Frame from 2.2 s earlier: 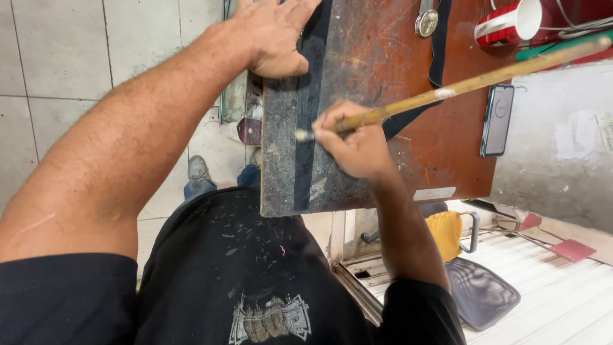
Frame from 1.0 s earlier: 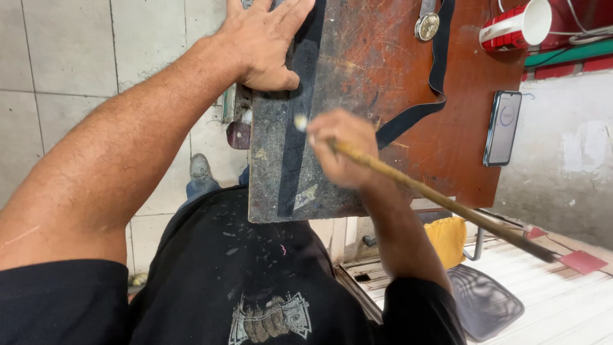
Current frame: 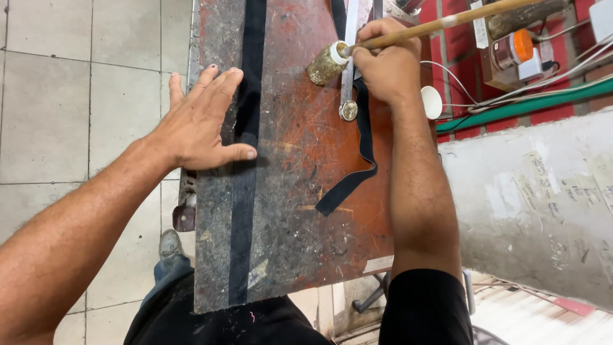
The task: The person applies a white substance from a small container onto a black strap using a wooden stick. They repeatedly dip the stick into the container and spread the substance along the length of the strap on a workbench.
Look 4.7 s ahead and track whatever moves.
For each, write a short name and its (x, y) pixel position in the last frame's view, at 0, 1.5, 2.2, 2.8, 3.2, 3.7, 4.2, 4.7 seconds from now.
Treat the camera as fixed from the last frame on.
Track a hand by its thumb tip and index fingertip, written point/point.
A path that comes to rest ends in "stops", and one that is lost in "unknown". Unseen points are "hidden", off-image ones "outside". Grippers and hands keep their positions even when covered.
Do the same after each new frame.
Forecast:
long wooden-handled brush: (455, 19) (477, 18) (390, 85) (316, 54) (319, 51) (367, 67) (352, 75) (341, 82)
left hand: (255, 154)/(237, 73) (226, 107)/(230, 65) (241, 146)/(236, 52) (240, 149)/(242, 46) (241, 152)/(243, 52) (238, 152)/(239, 53) (236, 155)/(239, 52) (226, 105)/(229, 77)
right hand: (361, 48)/(360, 44) (390, 37)/(398, 29) (339, 71)/(335, 78) (260, 86)/(268, 85) (263, 77)/(269, 77) (268, 86)/(273, 90) (250, 111)/(254, 113) (244, 120)/(249, 120)

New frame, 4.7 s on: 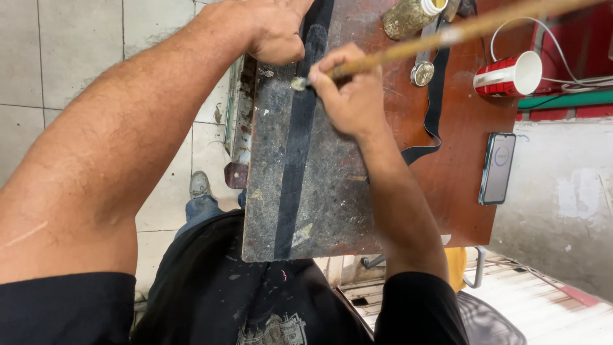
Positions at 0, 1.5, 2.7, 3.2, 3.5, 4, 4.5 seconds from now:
long wooden-handled brush: (445, 37) (465, 40) (446, 31) (400, 20) (452, 16) (431, 58) (458, 40)
left hand: (294, 52)/(298, 17) (296, 111)/outside (302, 112)/outside stops
right hand: (314, 73)/(322, 74) (333, 61)/(339, 64) (316, 43)/(320, 45) (333, 44)/(339, 45) (339, 43)/(343, 47) (317, 41)/(321, 43) (327, 51)/(332, 61)

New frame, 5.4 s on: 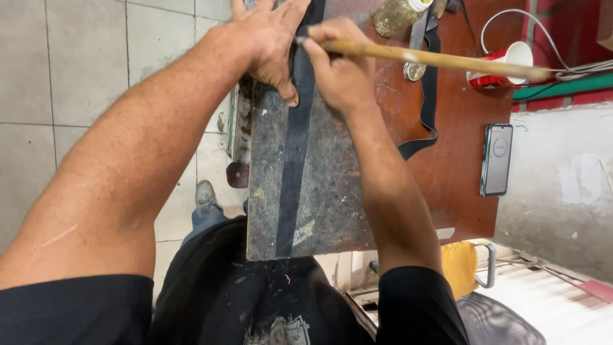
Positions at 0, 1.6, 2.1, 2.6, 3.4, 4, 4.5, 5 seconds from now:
long wooden-handled brush: (426, 58) (265, 308) outside (508, 145) outside (504, 89) (433, 182) (443, 168)
right hand: (308, 40)/(312, 47) (275, 280)/(284, 269) (339, 278)/(335, 264) (463, 77)/(463, 72) outside unknown

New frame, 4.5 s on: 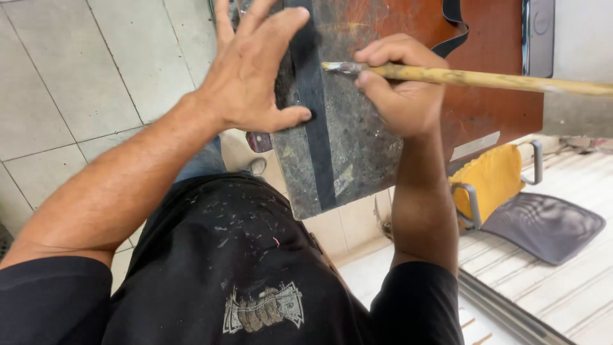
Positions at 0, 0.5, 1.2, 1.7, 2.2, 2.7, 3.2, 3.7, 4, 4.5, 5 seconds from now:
long wooden-handled brush: (484, 80) (492, 60) (491, 75) (470, 102) (520, 159) outside outside outside outside outside outside
left hand: (304, 114)/(301, 16) (310, 127)/(299, 17) (307, 128)/(298, 19) (305, 132)/(297, 22) (316, 141)/(294, 1) unknown
right hand: (361, 70)/(370, 65) (348, 65)/(352, 70) (341, 74)/(346, 82) (326, 96)/(326, 108) (408, 135)/(413, 142) outside outside outside outside outside outside

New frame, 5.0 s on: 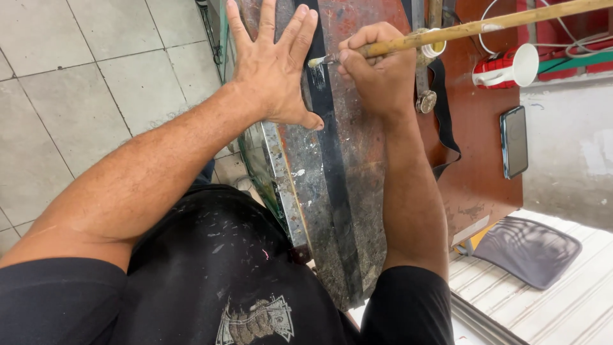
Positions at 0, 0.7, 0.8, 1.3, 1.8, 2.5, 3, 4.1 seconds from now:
long wooden-handled brush: (474, 28) (470, 46) (461, 34) (472, 85) (465, 87) (477, 108) (475, 45) outside
left hand: (327, 126)/(312, 12) (324, 129)/(309, 13) (325, 129)/(310, 13) (324, 128)/(311, 12) (319, 137)/(313, 16) (325, 134)/(312, 14) (329, 124)/(305, 3) (322, 110)/outside
right hand: (347, 53)/(353, 57) (349, 75)/(354, 87) (349, 60)/(351, 71) (348, 90)/(352, 97) (341, 101)/(348, 112) (350, 99)/(356, 110) (337, 41)/(341, 50) (322, 23)/(325, 31)

